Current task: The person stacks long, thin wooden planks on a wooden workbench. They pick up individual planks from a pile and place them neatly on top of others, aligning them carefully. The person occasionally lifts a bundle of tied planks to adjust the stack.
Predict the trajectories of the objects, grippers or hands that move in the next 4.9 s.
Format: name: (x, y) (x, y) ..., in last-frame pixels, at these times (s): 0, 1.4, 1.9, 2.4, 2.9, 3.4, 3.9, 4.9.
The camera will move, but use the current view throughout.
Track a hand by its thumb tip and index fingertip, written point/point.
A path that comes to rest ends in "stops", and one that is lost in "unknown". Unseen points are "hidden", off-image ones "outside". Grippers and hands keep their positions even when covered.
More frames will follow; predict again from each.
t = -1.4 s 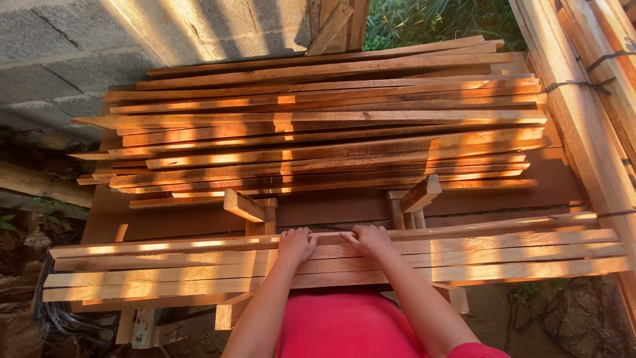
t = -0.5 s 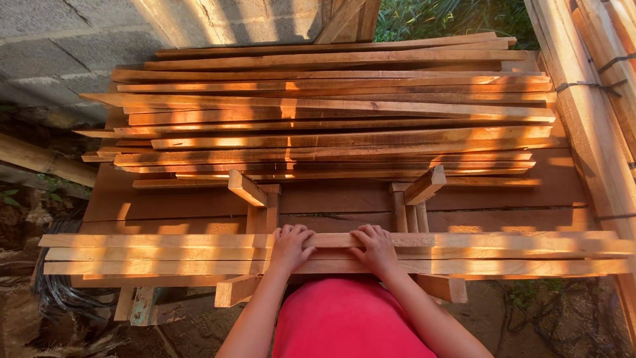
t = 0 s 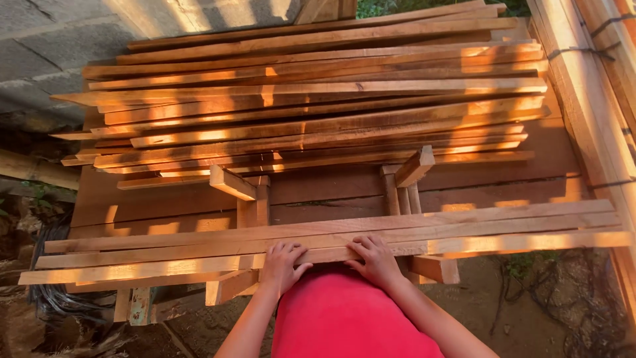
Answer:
long wooden plank with pointed tip: (310, 88) (310, 88) (310, 88) (310, 88) (310, 88) (310, 88) (310, 88) (327, 126)
left hand: (309, 266)/(306, 251) (307, 270)/(304, 253) (306, 268)/(306, 250) (306, 266)/(305, 249) (305, 266)/(303, 249) (320, 257)/(304, 251) (295, 111)/(296, 111) (286, 143)/(282, 124)
right hand: (348, 262)/(348, 245) (352, 266)/(350, 249) (338, 246)/(345, 233) (321, 230)/(340, 230) (326, 233)/(336, 221) (322, 220)/(334, 225) (324, 109)/(331, 102) (363, 137)/(368, 116)

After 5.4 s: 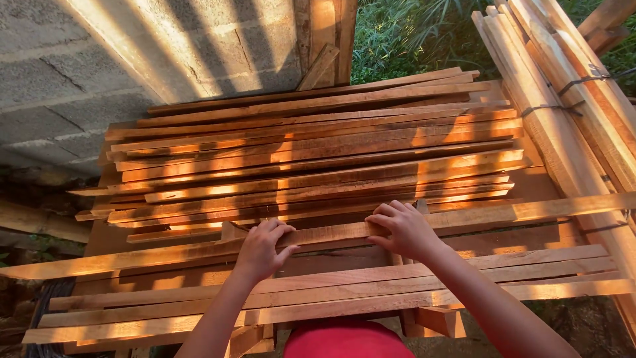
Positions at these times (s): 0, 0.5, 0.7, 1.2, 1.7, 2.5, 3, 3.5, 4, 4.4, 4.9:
long wooden plank with pointed tip: (330, 235) (333, 243) (329, 243) (334, 254) (334, 261) (333, 270) (329, 273) (334, 297) stops
left hand: (297, 249)/(294, 233) (298, 259)/(296, 243) (299, 259)/(298, 243) (312, 264)/(314, 251) (321, 262)/(317, 257) (322, 276)/(313, 270) (318, 284)/(317, 268) (325, 300)/(320, 291) (329, 317)/(316, 295) (330, 331)/(318, 296) (328, 325)/(316, 293)
right hand: (368, 239)/(370, 221) (369, 249)/(370, 231) (366, 249)/(367, 235) (372, 257)/(367, 251) (334, 255)/(349, 261) (338, 277)/(345, 265) (342, 283)/(341, 266) (346, 298)/(346, 290) (343, 304)/(345, 292) (341, 312)/(345, 294) (342, 305)/(345, 285)

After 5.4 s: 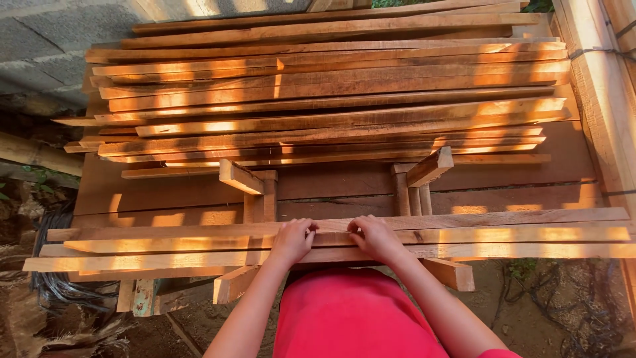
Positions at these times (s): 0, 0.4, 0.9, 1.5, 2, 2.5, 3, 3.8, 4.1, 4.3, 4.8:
left hand: (313, 235)/(315, 229) (322, 244)/(317, 230) (311, 244)/(304, 227) (318, 247)/(308, 225) (318, 245)/(307, 225) (319, 247)/(308, 230) (323, 250)/(310, 227) (322, 261)/(311, 227) (325, 259)/(312, 225) (324, 259)/(310, 226) (324, 261)/(315, 214)
right hand: (351, 238)/(353, 232) (345, 239)/(348, 228) (345, 238)/(345, 225) (341, 238)/(345, 224) (342, 238)/(349, 223) (339, 234)/(354, 228) (341, 236)/(343, 225) (322, 211)/(350, 221) (322, 214)/(347, 221) (325, 229)/(342, 216) (323, 236)/(340, 219)

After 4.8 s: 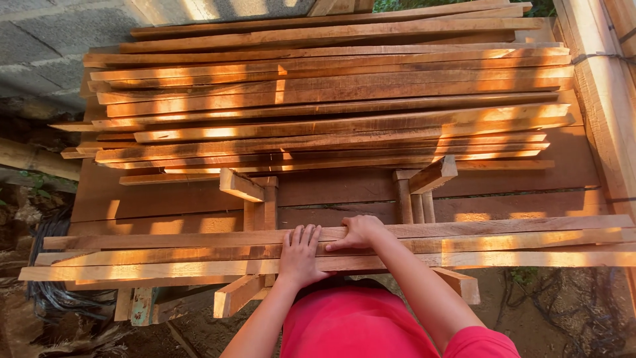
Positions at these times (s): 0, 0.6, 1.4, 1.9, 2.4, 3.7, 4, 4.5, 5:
long reddish-brown wooden plank: (334, 84) (334, 84) (334, 84) (334, 84) (335, 87) (331, 76) (339, 84) (341, 163) (343, 187)
left hand: (328, 275)/(319, 227) (330, 270)/(317, 226) (337, 221)/(319, 224) (310, 97)/(290, 77) (305, 104)/(290, 88) (296, 82)/(286, 62) (298, 91)/(296, 78) (312, 176)/(307, 155) (320, 200)/(316, 180)
right hand: (328, 251)/(345, 232) (329, 250)/(350, 235) (338, 185)/(347, 185) (352, 100)/(367, 69) (355, 95)/(371, 77) (367, 81)/(373, 60) (384, 90)/(385, 72) (374, 173)/(375, 150) (369, 197)/(371, 175)

